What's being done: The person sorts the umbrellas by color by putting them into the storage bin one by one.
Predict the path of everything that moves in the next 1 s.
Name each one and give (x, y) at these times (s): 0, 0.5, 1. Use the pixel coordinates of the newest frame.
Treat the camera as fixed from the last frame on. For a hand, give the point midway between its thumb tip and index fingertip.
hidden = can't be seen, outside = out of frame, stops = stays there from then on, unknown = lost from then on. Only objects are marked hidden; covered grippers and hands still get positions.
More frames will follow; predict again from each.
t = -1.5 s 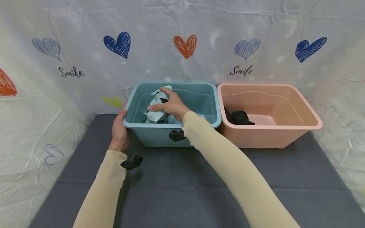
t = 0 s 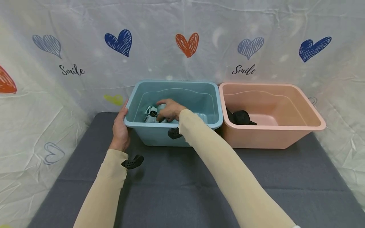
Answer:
light blue folded umbrella: (164, 115) (167, 118) (171, 119)

